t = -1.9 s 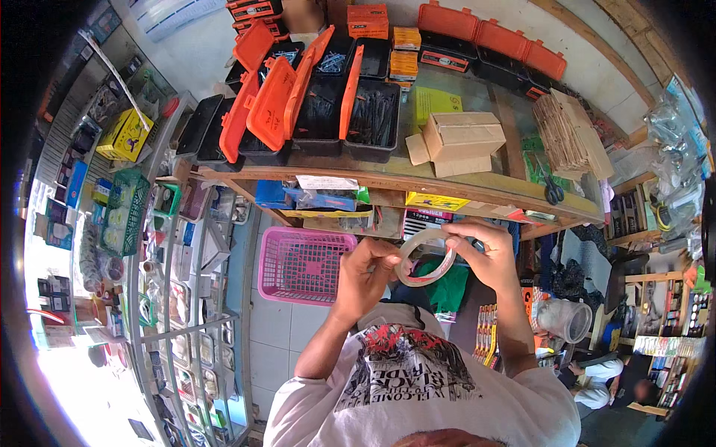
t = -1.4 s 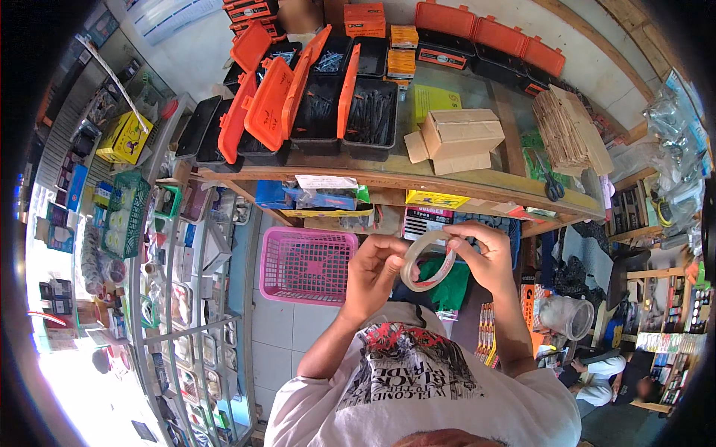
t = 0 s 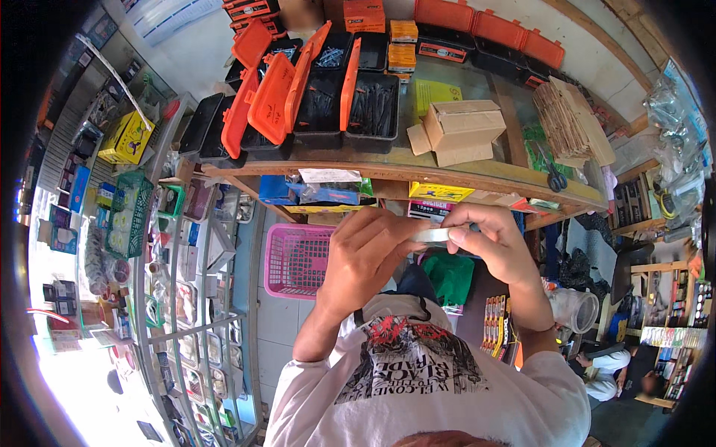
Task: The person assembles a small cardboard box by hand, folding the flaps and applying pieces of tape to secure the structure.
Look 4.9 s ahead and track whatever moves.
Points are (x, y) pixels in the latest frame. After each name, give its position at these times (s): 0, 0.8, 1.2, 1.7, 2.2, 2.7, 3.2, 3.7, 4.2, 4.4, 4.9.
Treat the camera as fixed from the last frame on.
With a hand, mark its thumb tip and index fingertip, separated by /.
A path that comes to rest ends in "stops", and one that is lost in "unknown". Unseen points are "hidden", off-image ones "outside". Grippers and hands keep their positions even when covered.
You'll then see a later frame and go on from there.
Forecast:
roll of clear tape: (434, 236) (443, 239) (434, 242) (422, 261) (417, 260) (412, 267) (421, 269) (429, 272) (438, 266) (441, 267) (436, 272)
left hand: (416, 246)/(421, 223) (422, 253)/(426, 224) (423, 258)/(426, 230) (412, 281)/(421, 246) (402, 280)/(409, 258) (402, 279)/(408, 249) (407, 294)/(398, 279) (413, 296)/(419, 274) (412, 290)/(417, 265) (408, 292)/(416, 269) (415, 292)/(410, 277)
right hand: (452, 234)/(443, 237) (456, 236)/(444, 243) (448, 244)/(449, 251) (428, 260)/(422, 238) (421, 258)/(418, 242) (416, 258)/(413, 237) (424, 274)/(422, 246) (437, 287)/(435, 255) (445, 281)/(440, 254) stops

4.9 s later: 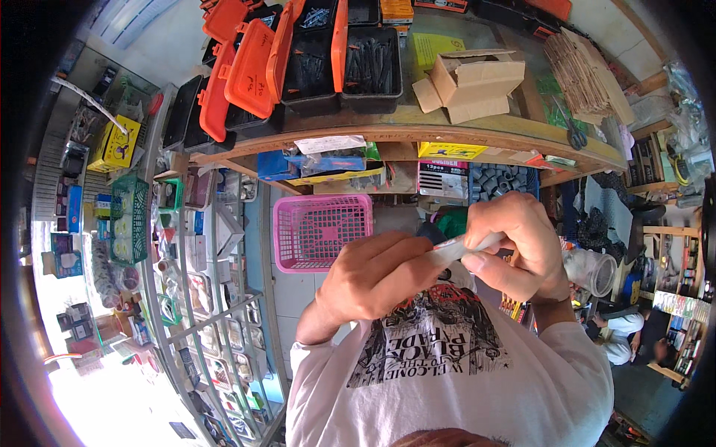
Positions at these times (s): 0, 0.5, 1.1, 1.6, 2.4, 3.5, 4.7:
roll of clear tape: (461, 248) (470, 239) (452, 249) (439, 297) (448, 301) (445, 303) (435, 298)
dark-handled scissors: (574, 130) (574, 130) (574, 130) (574, 130) (574, 130) (594, 135) (481, 292)
left hand: (437, 269)/(433, 255) (442, 267)/(438, 246) (423, 238)/(426, 229) (428, 278)/(420, 272) (441, 275)/(431, 263) (457, 260)/(437, 256) (442, 243)/(427, 239)
right hand: (473, 257)/(467, 233) (472, 248)/(466, 222) (452, 237)/(449, 212) (452, 270)/(429, 275) (465, 254)/(453, 238) (592, 145)/(592, 123) (498, 309)/(489, 288)

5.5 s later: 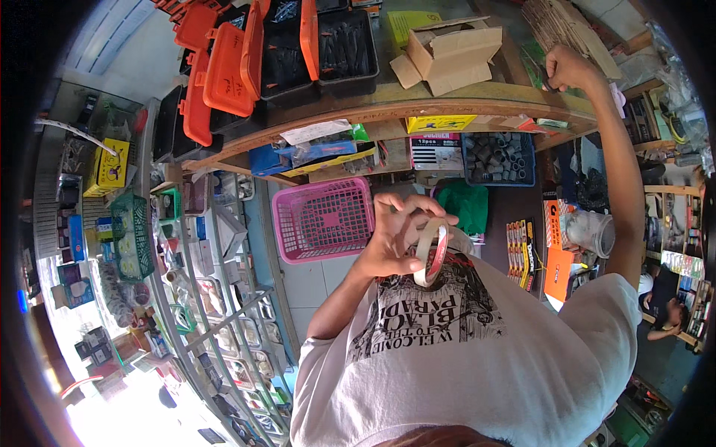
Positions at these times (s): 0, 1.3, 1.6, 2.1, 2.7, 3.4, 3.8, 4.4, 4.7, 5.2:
roll of clear tape: (431, 253) hidden hidden (546, 70) stops
dark-handled scissors: (545, 76) hidden (563, 68) stops
cut strip of clear tape: hidden (574, 126) (575, 123) (542, 68) outside hidden hidden hidden hidden hidden
left hand: (427, 269)/(407, 203) (553, 119)/(549, 65) (547, 84)/(548, 49) (486, 63)/(486, 26) (395, 54)/(422, 40) (404, 58)/(412, 48) (396, 72)/(406, 60) (426, 51)/(419, 45) (417, 37)/(418, 38) (432, 43)/(415, 52)
right hand: (549, 83)/(556, 75) (602, 131)/(607, 120) (607, 123)/(600, 107) (567, 74)/(552, 54) (477, 54)/(482, 21) (471, 50)/(470, 22) (472, 49)/(465, 23) (456, 44)/(452, 2) (452, 50)/(440, 9) (456, 46)/(440, 10)

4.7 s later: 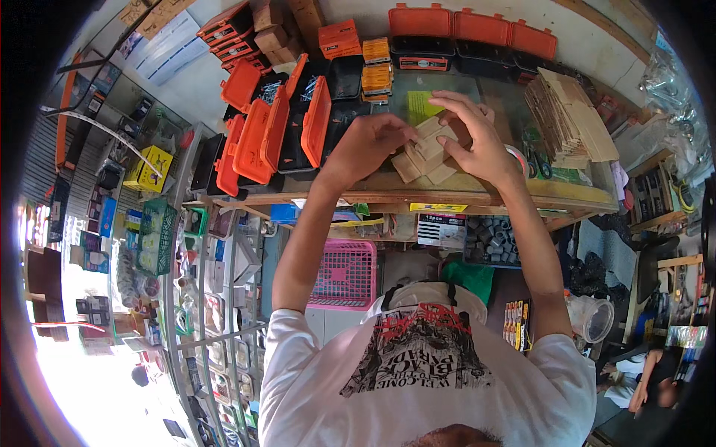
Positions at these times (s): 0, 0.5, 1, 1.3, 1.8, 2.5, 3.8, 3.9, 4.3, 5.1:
small cardboard box: (431, 151) (430, 151) (429, 151) (428, 147) (427, 148) (429, 146) (454, 147) (455, 146) (458, 145) (461, 144)
cut strip of clear tape: hidden hidden hidden hidden hidden (472, 93) (478, 123) (475, 124) (469, 121) (469, 124)
left hand: (408, 132)/(412, 132) (423, 136)/(411, 143) (420, 142)/(409, 137) (421, 143)/(409, 136) (418, 139)/(410, 130) (436, 129)/(410, 139) (448, 159)/(453, 123) (450, 156)/(457, 120) (452, 153)/(455, 115) (454, 156)/(459, 121)
right hand: (442, 142)/(430, 105) (445, 139)/(430, 106) (443, 142)/(429, 107) (423, 148)/(441, 105) (424, 147)/(453, 100) (437, 144)/(473, 104) (496, 125)/(494, 113) (493, 124)/(490, 113) (488, 117)/(481, 111) (472, 121)/(478, 113)

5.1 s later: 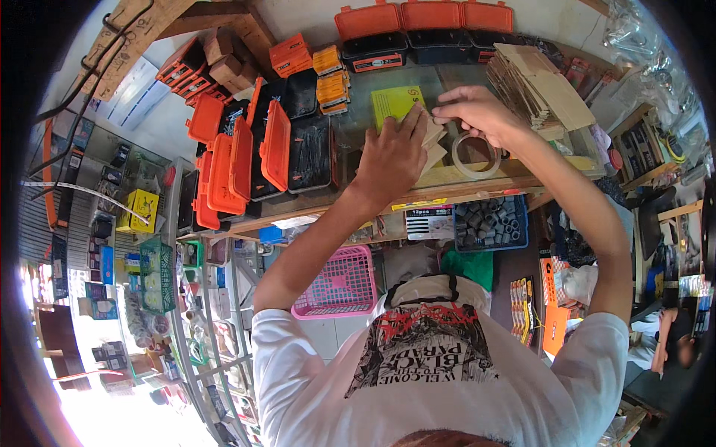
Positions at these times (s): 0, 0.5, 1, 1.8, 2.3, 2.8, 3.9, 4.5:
small cardboard box: (421, 141) (420, 140) (420, 143) (422, 140) (423, 139) (417, 145) (404, 144) (401, 140)
left hand: (422, 151)/(421, 115) (421, 150)/(419, 116) (422, 152)/(419, 117) (424, 149)/(416, 111) (422, 149)/(413, 113) (422, 149)/(418, 106) (398, 170)/(380, 148) (394, 162)/(377, 147)
right hand: (435, 112)/(441, 102) (436, 117)/(441, 103) (437, 118)/(441, 116) (429, 111)/(440, 114) (423, 109)/(429, 113) (449, 100)/(450, 104) (430, 134)/(414, 107) (429, 126)/(411, 97)

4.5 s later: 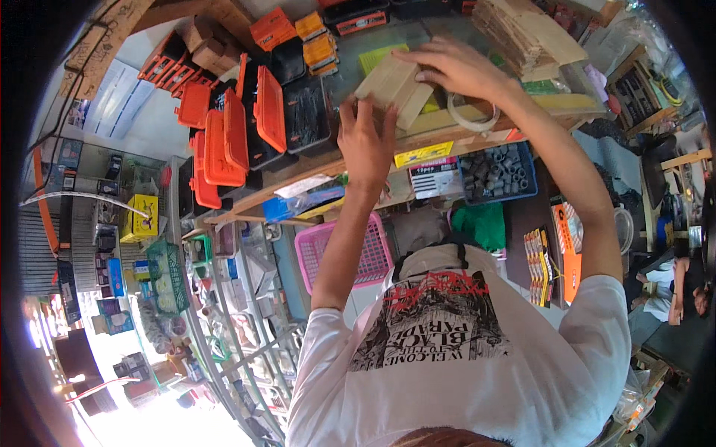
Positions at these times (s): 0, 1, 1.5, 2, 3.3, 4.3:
small cardboard box: (395, 89) (415, 93) (403, 83) (396, 90) (385, 67) (412, 79)
left hand: (392, 111)/(373, 99) (386, 137)/(407, 118) (399, 134)/(405, 125) (386, 112)/(374, 82) (399, 79)/(390, 51) (411, 104)/(390, 79)
right hand: (422, 74)/(399, 48) (457, 127)/(456, 106) (418, 53)/(421, 46) (421, 68)/(415, 62) (409, 77)/(402, 45) (509, 172)/(510, 163)

